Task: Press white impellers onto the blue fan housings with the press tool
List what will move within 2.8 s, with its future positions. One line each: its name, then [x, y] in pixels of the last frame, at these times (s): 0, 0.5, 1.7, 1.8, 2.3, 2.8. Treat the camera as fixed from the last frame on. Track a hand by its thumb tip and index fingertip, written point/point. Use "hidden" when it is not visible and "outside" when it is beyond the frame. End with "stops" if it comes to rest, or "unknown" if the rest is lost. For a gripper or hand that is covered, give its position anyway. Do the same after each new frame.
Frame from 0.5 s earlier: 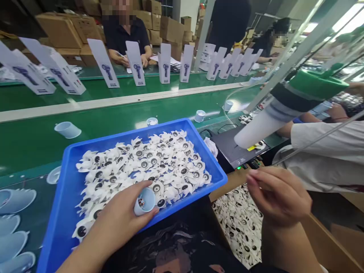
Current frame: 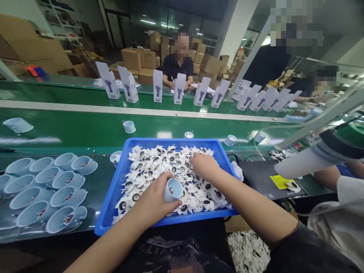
light blue fan housing: [173, 190] [177, 191] [174, 193] [173, 193] [172, 195] [133, 190]
white impeller: hidden [190, 178] [175, 194] [174, 194] [172, 195] [133, 190]
left hand: [175, 200]/[175, 179] [183, 202]/[180, 177] [185, 198]/[177, 180] [185, 199]/[177, 180] [181, 200]/[177, 182] [145, 197]/[134, 171]
right hand: [188, 167]/[191, 164] [194, 175]/[188, 179] [175, 210]/[170, 191] [175, 208]/[172, 189] [173, 214]/[172, 199] [181, 219]/[174, 205]

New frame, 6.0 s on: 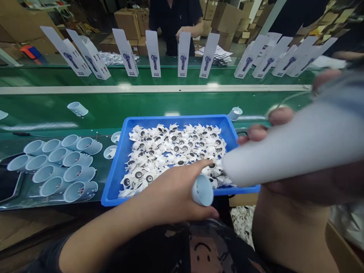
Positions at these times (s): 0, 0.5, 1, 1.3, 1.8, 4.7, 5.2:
light blue fan housing: [202, 190] [112, 161] [120, 163] [121, 173] [134, 190] [167, 111] [167, 111]
light blue fan housing: hidden hidden hidden hidden hidden [206, 185] [176, 169]
white impeller: hidden hidden hidden [174, 152] [160, 177] [167, 108] [167, 108]
white cylindrical press tool with green top: [301, 140] [274, 143] [274, 143] [274, 143] [274, 143] hidden hidden
left hand: [211, 212]/[212, 165] [137, 161]/[119, 147] [133, 168]/[126, 147] [138, 182]/[128, 157] [143, 186]/[143, 172] [224, 204]/[216, 173] [185, 185]/[185, 150]
right hand: outside/[322, 79] [165, 169]/[164, 166] [161, 160]/[165, 156] [163, 156]/[165, 153] [142, 186]/[134, 185] unknown

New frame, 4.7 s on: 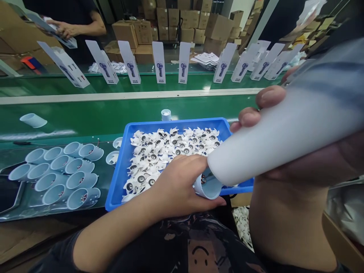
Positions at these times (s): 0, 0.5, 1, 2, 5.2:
light blue fan housing: [113, 158] [113, 158] [113, 158] [113, 158] [82, 152]
light blue fan housing: [208, 184] [178, 171] [147, 160] [169, 185] [156, 116]
white impeller: [113, 157] [113, 157] [113, 157] [113, 157] [83, 152]
left hand: [225, 201]/[217, 172] [187, 186]/[186, 152] [161, 165]/[155, 149] [169, 186]/[170, 174] [95, 163]/[95, 145]

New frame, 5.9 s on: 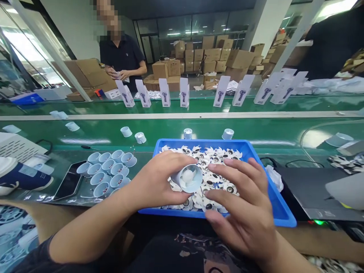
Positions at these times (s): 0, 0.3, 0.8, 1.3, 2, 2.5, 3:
light blue fan housing: [188, 178] [188, 177] [218, 179] [245, 180] [215, 181] [216, 187] [215, 190]
white impeller: [188, 177] [188, 175] [183, 180] [178, 183] [172, 181] hidden hidden
left hand: [186, 187]/[200, 166] [189, 189]/[199, 162] [162, 156]/[181, 151] [170, 163]/[187, 160] [174, 170]/[179, 167] [209, 202]/[208, 173] [211, 200]/[213, 176]
right hand: [202, 210]/[198, 186] [206, 203]/[202, 182] unknown

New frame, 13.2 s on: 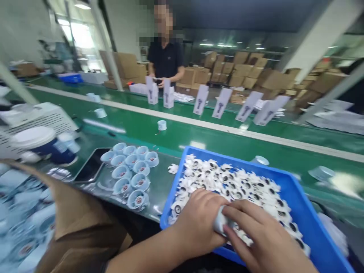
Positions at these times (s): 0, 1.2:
light blue fan housing: [222, 220] [215, 144]
left hand: [226, 225]/[227, 209] [217, 143]/[214, 139]

